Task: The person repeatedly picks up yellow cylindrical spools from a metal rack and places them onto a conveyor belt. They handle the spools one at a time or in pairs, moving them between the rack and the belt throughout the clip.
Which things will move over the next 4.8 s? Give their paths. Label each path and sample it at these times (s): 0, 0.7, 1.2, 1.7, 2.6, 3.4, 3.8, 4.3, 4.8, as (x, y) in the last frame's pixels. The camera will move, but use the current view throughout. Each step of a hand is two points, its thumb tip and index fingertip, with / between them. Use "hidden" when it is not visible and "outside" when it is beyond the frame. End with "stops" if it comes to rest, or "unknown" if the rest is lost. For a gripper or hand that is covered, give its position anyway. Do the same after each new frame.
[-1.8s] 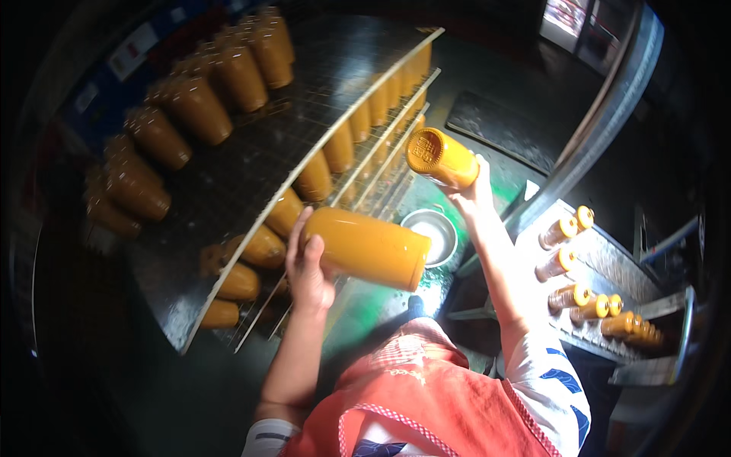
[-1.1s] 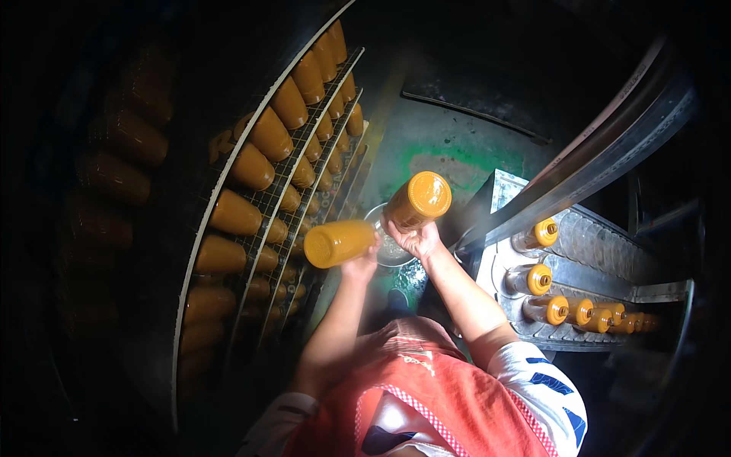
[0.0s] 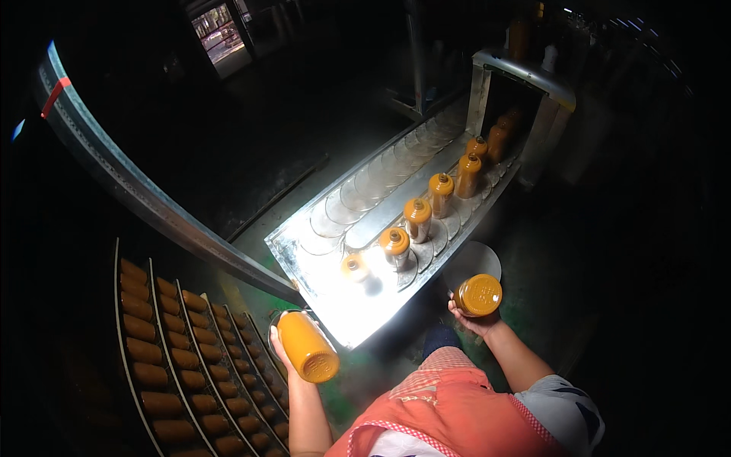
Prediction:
yellow bottle-shaped spool: (306, 346) (353, 172) (353, 198) stops
yellow bottle-shaped spool: (477, 296) (523, 180) (391, 130) (281, 251) stops
yellow bottle-shaped spool: hidden hidden hidden hidden hidden outside (390, 369) (437, 246) (408, 241)
yellow bottle-shaped spool: hidden hidden hidden hidden (114, 447) (205, 415) (444, 310) (493, 234) (467, 207)
left hand: (270, 328)/(287, 312) (392, 127)/(386, 119) (353, 237)/(351, 235) outside unknown
right hand: (478, 289)/(456, 292) (539, 151)/(529, 151) (388, 118)/(385, 107) (329, 223)/(318, 219) unknown

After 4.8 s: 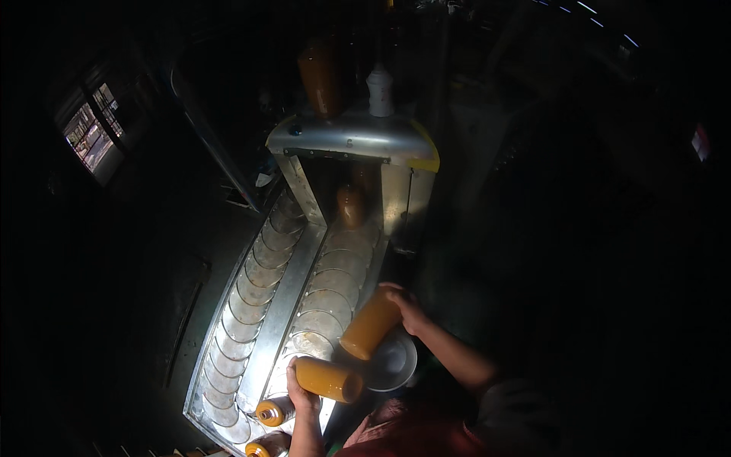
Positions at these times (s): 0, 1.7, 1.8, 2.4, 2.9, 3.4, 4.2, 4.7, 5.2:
yellow bottle-shaped spool: hidden hidden hidden hidden outside (380, 400) (302, 333) (329, 354) hidden
yellow bottle-shaped spool: hidden hidden hidden hidden outside (420, 357) (320, 284) (323, 329) hidden

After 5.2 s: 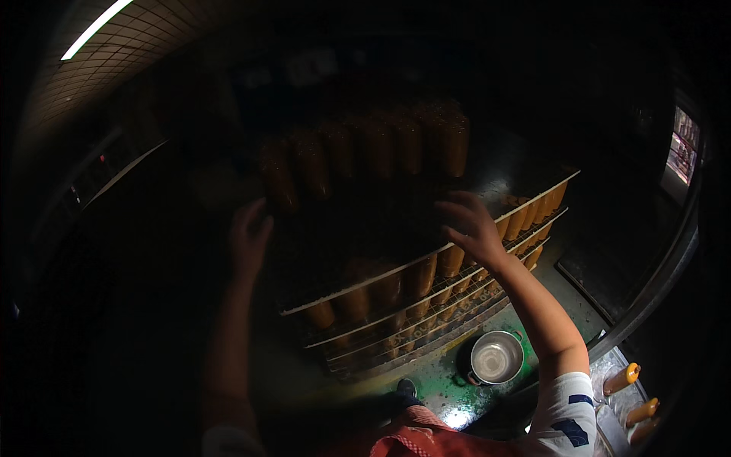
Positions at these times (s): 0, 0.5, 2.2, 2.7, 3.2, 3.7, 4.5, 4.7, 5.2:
yellow bottle-shaped spool: hidden (280, 204) outside (629, 436) (625, 434) hidden hidden hidden hidden
yellow bottle-shaped spool: hidden hidden hidden hidden hidden hidden (414, 131) (426, 139) (574, 339)
yellow bottle-shaped spool: hidden hidden hidden hidden hidden hidden (453, 138) (475, 146) (583, 374)
left hand: (270, 218)/(262, 200) (284, 192)/(277, 174) outside unknown
right hand: (449, 231)/(442, 203) (368, 157)/(362, 139) unknown

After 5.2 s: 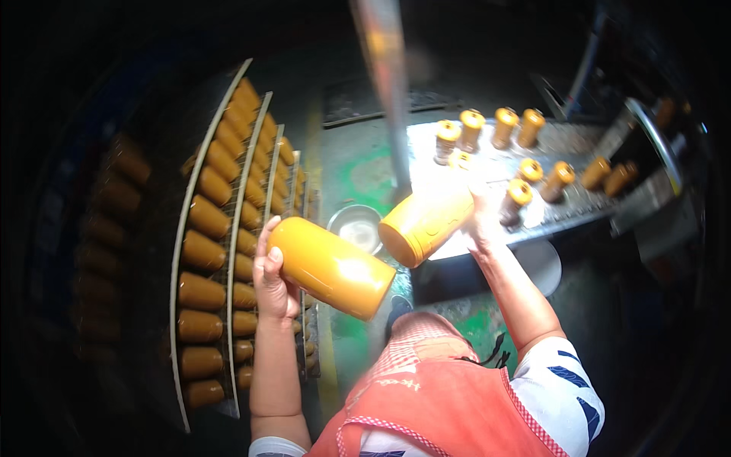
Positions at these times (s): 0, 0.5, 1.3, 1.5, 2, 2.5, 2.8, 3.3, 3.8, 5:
yellow bottle-shaped spool: (331, 267) (543, 243) (581, 169) (573, 153) (592, 155) (592, 155) hidden hidden hidden hidden
yellow bottle-shaped spool: (427, 223) (559, 272) (613, 176) (603, 173) (613, 159) hidden hidden hidden hidden hidden
yellow bottle-shaped spool: hidden (515, 180) (515, 180) (515, 180) (565, 173) (603, 172) hidden hidden hidden hidden
yellow bottle-shaped spool: hidden hidden hidden hidden hidden hidden hidden hidden (107, 330) (487, 298)
yellow bottle-shaped spool: hidden hidden hidden hidden hidden hidden hidden hidden (114, 226) (539, 281)
left hand: (278, 251)/(278, 219) (512, 239)/(529, 243) (542, 188)/(540, 176) (547, 187)/(547, 173) (561, 199)/(565, 188) (534, 241)/(535, 233) (461, 294)/(463, 284) (141, 394)/(126, 386) (101, 318)/(88, 314) (483, 250)/(494, 249)
right hand: (478, 189)/(465, 178) (568, 262)/(557, 254) (614, 174)/(620, 167) (600, 169)/(606, 162) (570, 162)/(572, 155) (605, 171)/(608, 166) (486, 226)/(485, 218) (141, 260)/(120, 255) (103, 234)/(93, 227) (566, 260)/(552, 252)

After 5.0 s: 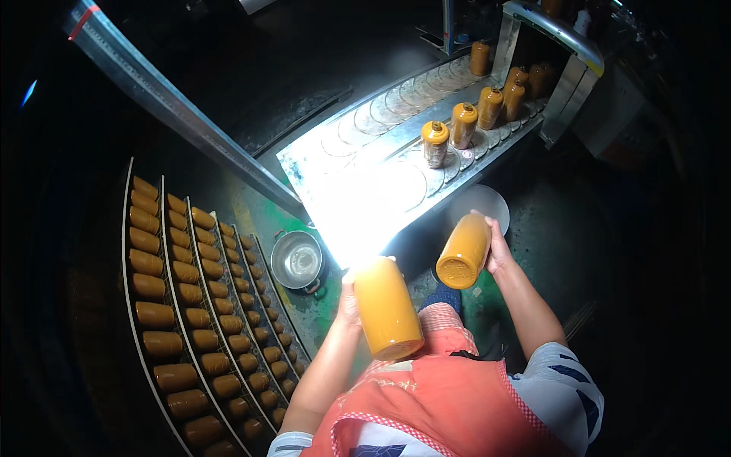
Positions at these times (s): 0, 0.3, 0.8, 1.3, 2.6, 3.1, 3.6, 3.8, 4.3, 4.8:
yellow bottle-shaped spool: (385, 308) (456, 235) (447, 201) (430, 146) hidden hidden hidden hidden hidden hidden
yellow bottle-shaped spool: (464, 250) (506, 224) (519, 186) (459, 124) hidden hidden hidden hidden hidden hidden
yellow bottle-shaped spool: hidden hidden hidden hidden (128, 427) (132, 441) (235, 389) (354, 317) (451, 205) (425, 167)
yellow bottle-shaped spool: hidden hidden hidden hidden (112, 382) (104, 372) (276, 294) (416, 247) (487, 228) (497, 159)
left hand: (356, 265)/(377, 253) (453, 199)/(471, 203) (437, 173)/(453, 178) (444, 157)/(443, 145) (128, 427)/(119, 427) (139, 443)/(127, 445) (215, 396)/(200, 367) (311, 301)/(318, 275) (458, 182)/(473, 189) (405, 140)/(410, 140)
right hand: (487, 216)/(469, 212) (505, 203)/(495, 208) (521, 166)/(509, 163) (452, 135)/(449, 118) (110, 390)/(102, 390) (111, 376)/(98, 378) (271, 285)/(265, 257) (431, 221)/(428, 204) (496, 207)/(484, 209) (505, 145)/(502, 138)

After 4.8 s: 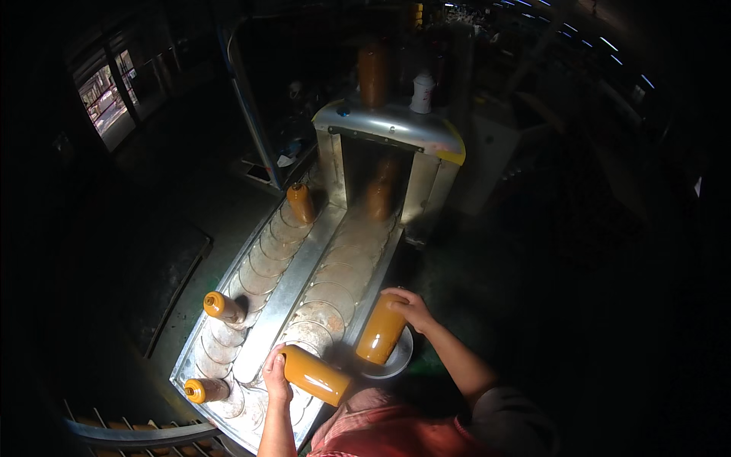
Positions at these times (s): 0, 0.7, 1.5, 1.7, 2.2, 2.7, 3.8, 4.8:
yellow bottle-shaped spool: (314, 375) (332, 318) hidden hidden hidden hidden hidden hidden
yellow bottle-shaped spool: (383, 328) (343, 289) hidden hidden hidden hidden hidden hidden
yellow bottle-shaped spool: hidden hidden hidden hidden hidden outside (323, 365) (374, 368)
yellow bottle-shaped spool: hidden hidden hidden hidden hidden outside (371, 305) (410, 342)
left hand: (283, 354)/(288, 346) (321, 408)/(315, 397) unknown
right hand: (386, 307)/(380, 296) (368, 292)/(359, 283) unknown

